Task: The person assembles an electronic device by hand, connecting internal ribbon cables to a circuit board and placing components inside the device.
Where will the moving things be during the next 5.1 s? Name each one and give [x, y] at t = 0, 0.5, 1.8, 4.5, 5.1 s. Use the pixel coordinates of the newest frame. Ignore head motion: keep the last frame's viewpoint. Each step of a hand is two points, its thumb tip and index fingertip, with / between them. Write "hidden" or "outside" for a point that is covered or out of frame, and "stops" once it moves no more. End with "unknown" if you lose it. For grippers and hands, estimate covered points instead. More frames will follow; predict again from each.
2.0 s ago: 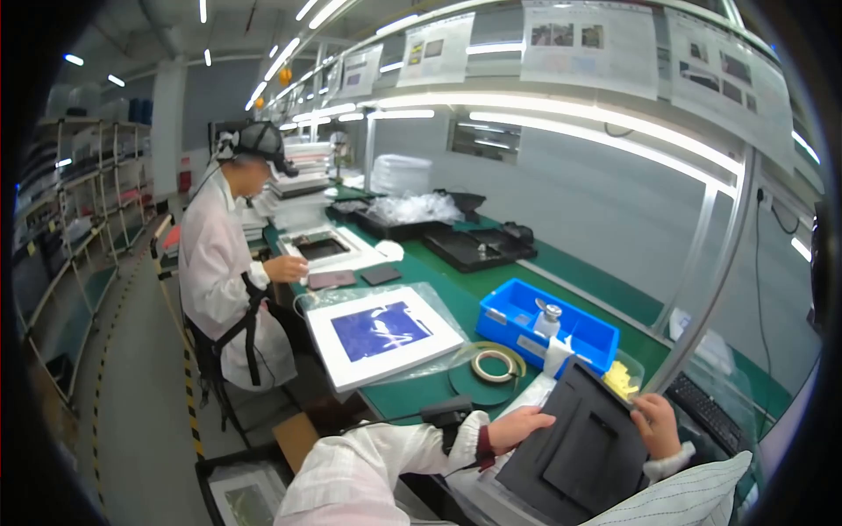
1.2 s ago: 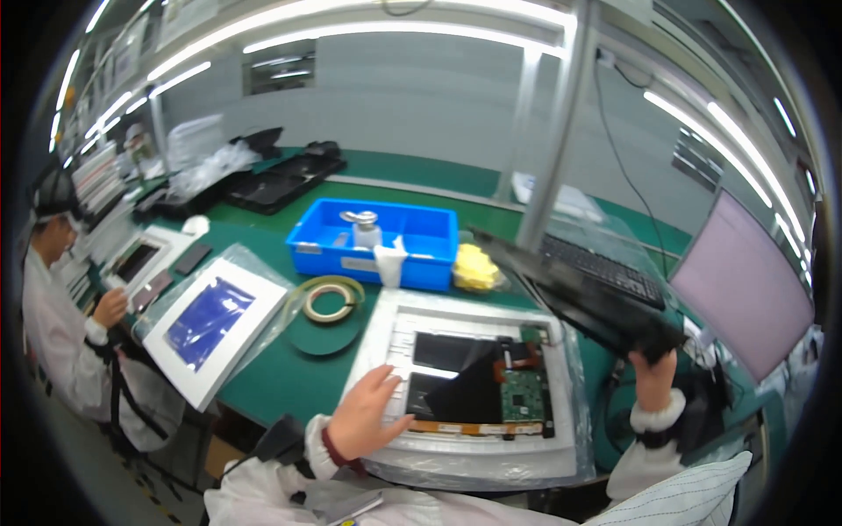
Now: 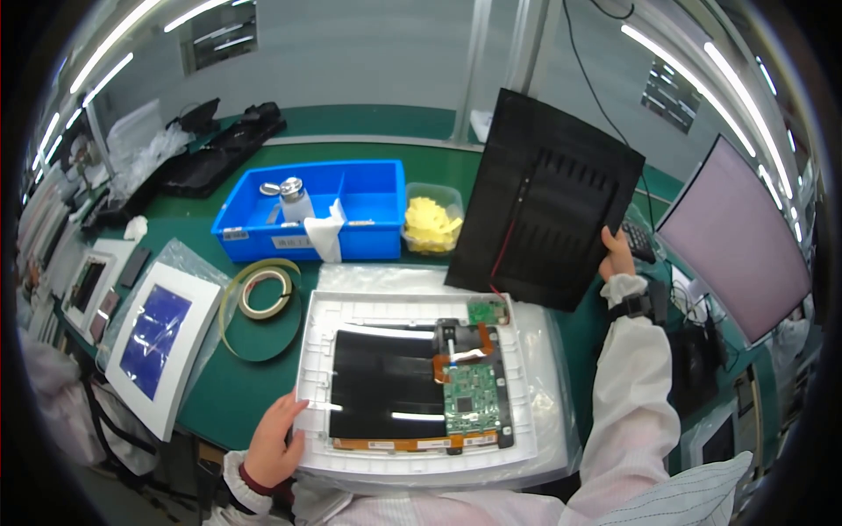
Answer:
left hand: [297, 438]/[303, 405] [281, 410]/[273, 376] [425, 323]/[424, 304] [463, 358]/[460, 364] [459, 353]/[458, 360]
right hand: [604, 226]/[596, 212] [607, 228]/[603, 218] [448, 331]/[449, 338] [473, 365]/[470, 359] [471, 362]/[473, 360]

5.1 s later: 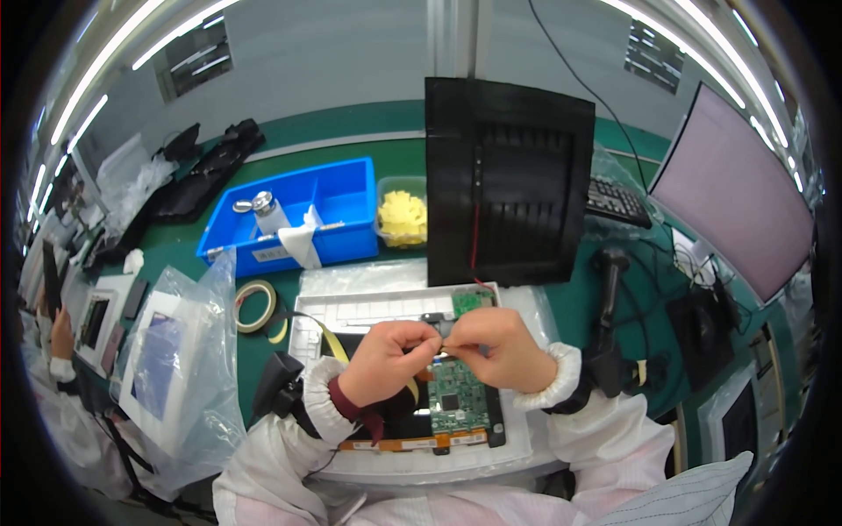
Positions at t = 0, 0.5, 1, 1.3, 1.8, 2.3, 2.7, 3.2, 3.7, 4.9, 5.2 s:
roll of black tape with yellow backing: [255, 306] [262, 297] [269, 288] stops
short piece of black tape: hidden [445, 335] [441, 362] [439, 367] [432, 364] [434, 364] [431, 360] [461, 302] [464, 299] [460, 311] [460, 317]
yellow tape backing scrap: hidden hidden hidden hidden hidden hidden hidden [383, 240] [386, 205] hidden hidden
left hand: [437, 345]/[438, 353] [290, 211]/[283, 207] [432, 375]/[437, 372] [432, 381]/[438, 377] [426, 375]/[428, 371] [428, 377]/[428, 368] [425, 374]/[424, 367] [379, 250]/[376, 251] [384, 215]/[384, 212] [445, 325]/[447, 322] [441, 335]/[450, 328]
right hand: [452, 354]/[452, 352] [454, 337]/[438, 337] [448, 365]/[447, 349] [445, 370]/[446, 362] [443, 372]/[444, 365] [446, 373]/[441, 362] [444, 372]/[439, 364] [470, 306]/[463, 313] [473, 308]/[468, 308] [471, 317]/[477, 310] [471, 313]/[476, 309]

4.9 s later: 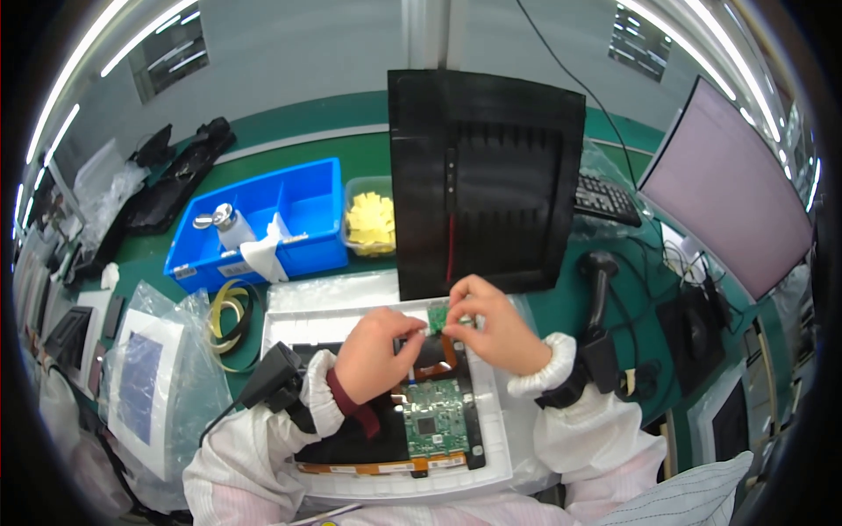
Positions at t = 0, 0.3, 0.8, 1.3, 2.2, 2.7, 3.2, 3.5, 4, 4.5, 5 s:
roll of black tape with yellow backing: [229, 320] [229, 320] [229, 320] [229, 320] [229, 320] [229, 320] [231, 315] [233, 313] [228, 319] [196, 332] [184, 356]
left hand: [420, 344]/[422, 341] [417, 352]/[427, 344] [420, 355]/[430, 341] [422, 355]/[432, 341] [428, 354]/[439, 330] [403, 334]/[409, 329] [246, 285]/[247, 281] [229, 306]/[228, 305] [220, 328]/[209, 323] [258, 327]/[251, 324] [414, 409]/[416, 386]
right hand: [448, 334]/[455, 328] [449, 325]/[455, 321] [450, 327]/[454, 324] [449, 329]/[455, 328] [462, 327]/[454, 320] [466, 347]/[452, 334] [466, 345]/[457, 340] [470, 342]/[467, 341] [472, 339]/[466, 339] [468, 335]/[461, 332] [423, 390]/[416, 385]

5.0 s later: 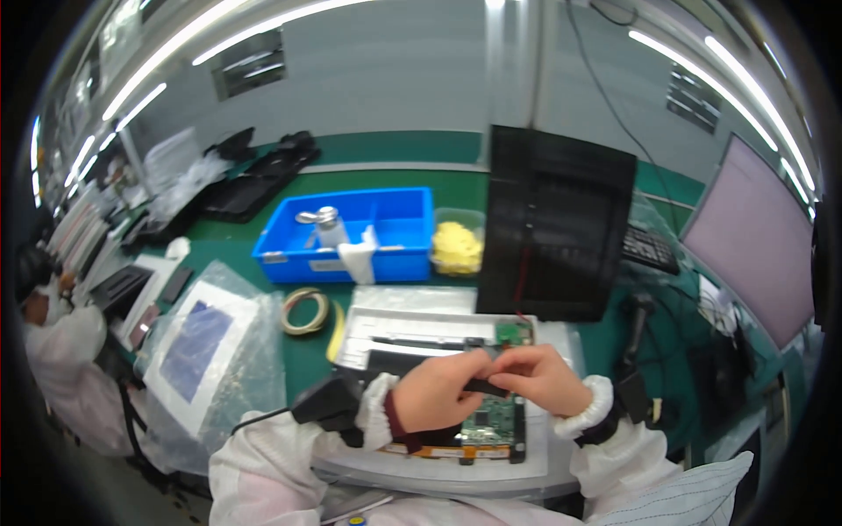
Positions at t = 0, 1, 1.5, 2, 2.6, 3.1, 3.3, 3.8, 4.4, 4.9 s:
roll of black tape with yellow backing: [304, 312] [348, 309] [352, 308] [364, 300] stops
longer piece of black tape: hidden hidden hidden [518, 381] [512, 402] [511, 405] [515, 393] [505, 397] [506, 395] [519, 374]
left hand: [482, 396]/[488, 376] [509, 380]/[504, 385] [510, 388]/[505, 391] [402, 248]/[403, 219] [499, 409]/[505, 407] [501, 410]/[505, 411] [498, 406]/[502, 406] [496, 406]/[499, 399] [496, 404]/[496, 402] [488, 384]/[487, 384]
right hand: [492, 380]/[487, 377] [527, 383]/[524, 380] [518, 393]/[518, 386] [522, 385]/[516, 386] [515, 401]/[514, 397] [514, 405]/[515, 402] [517, 396]/[522, 387] [513, 404]/[516, 399] [511, 406]/[514, 400] [527, 381]/[525, 379]

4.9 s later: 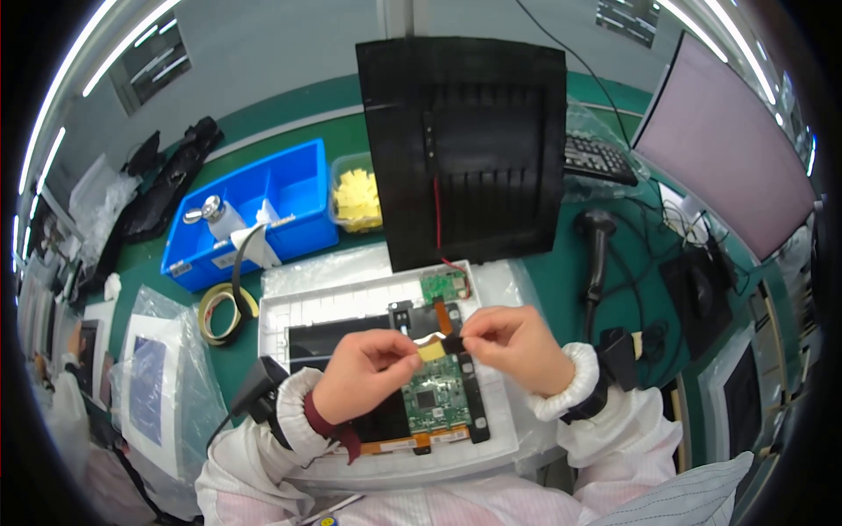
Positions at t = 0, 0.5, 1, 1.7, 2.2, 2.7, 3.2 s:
longer piece of black tape: [453, 345] [480, 295] [473, 297] [466, 313] [446, 316] [448, 319] [446, 324]
yellow tape backing scrap: [430, 351] [346, 191] [354, 188] hidden hidden hidden hidden
left hand: [417, 364]/[417, 362] [337, 194]/[338, 188] [340, 200]/[352, 194] [463, 342]/[465, 333] [441, 322]/[442, 319] [432, 324]/[433, 318] [429, 312]/[425, 310]
right hand: [465, 352]/[462, 349] [502, 295]/[491, 298] [491, 296]/[482, 301] [475, 316]/[468, 319] [472, 321]/[456, 314] [465, 337]/[456, 331] [464, 337]/[467, 334]

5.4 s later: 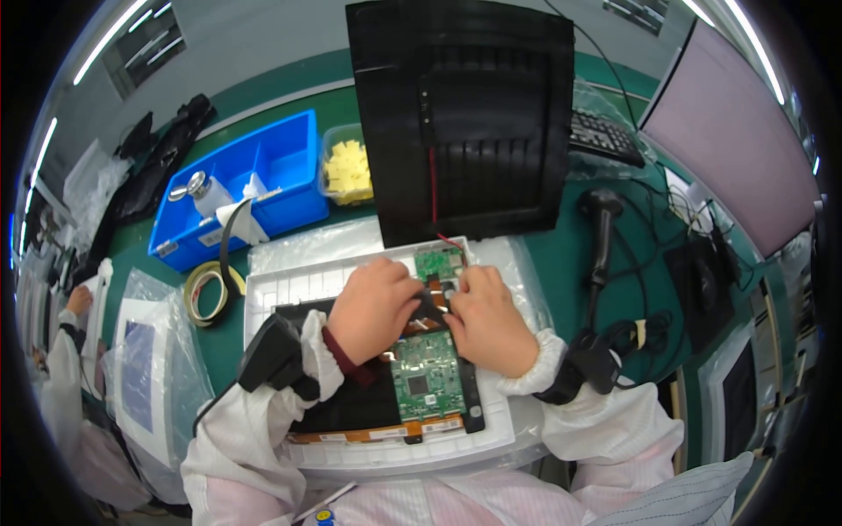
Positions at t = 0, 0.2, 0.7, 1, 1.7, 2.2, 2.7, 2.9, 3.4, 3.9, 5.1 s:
roll of black tape with yellow backing: [208, 295] [208, 295] [208, 295] [208, 295] [190, 303] [184, 309] [191, 301] [191, 301] [194, 298] [194, 298] [173, 299]
left hand: [410, 305]/[409, 295] [414, 341]/[426, 314] [412, 335]/[415, 307] [302, 271]/[301, 266] [304, 288]/[303, 285] [348, 375]/[346, 363] [399, 367]/[402, 360] [400, 371]/[403, 366] [403, 378]/[401, 378] [401, 382]/[393, 384] [274, 251]/[270, 225]
right hand: [451, 319]/[458, 312] [460, 315]/[460, 308] [483, 334]/[451, 325] [487, 332]/[456, 325] [464, 310]/[446, 291] [427, 360]/[427, 347] [425, 367]/[423, 352] [422, 370]/[422, 354] [418, 380]/[416, 364] [417, 382]/[414, 369] [419, 371]/[410, 364]

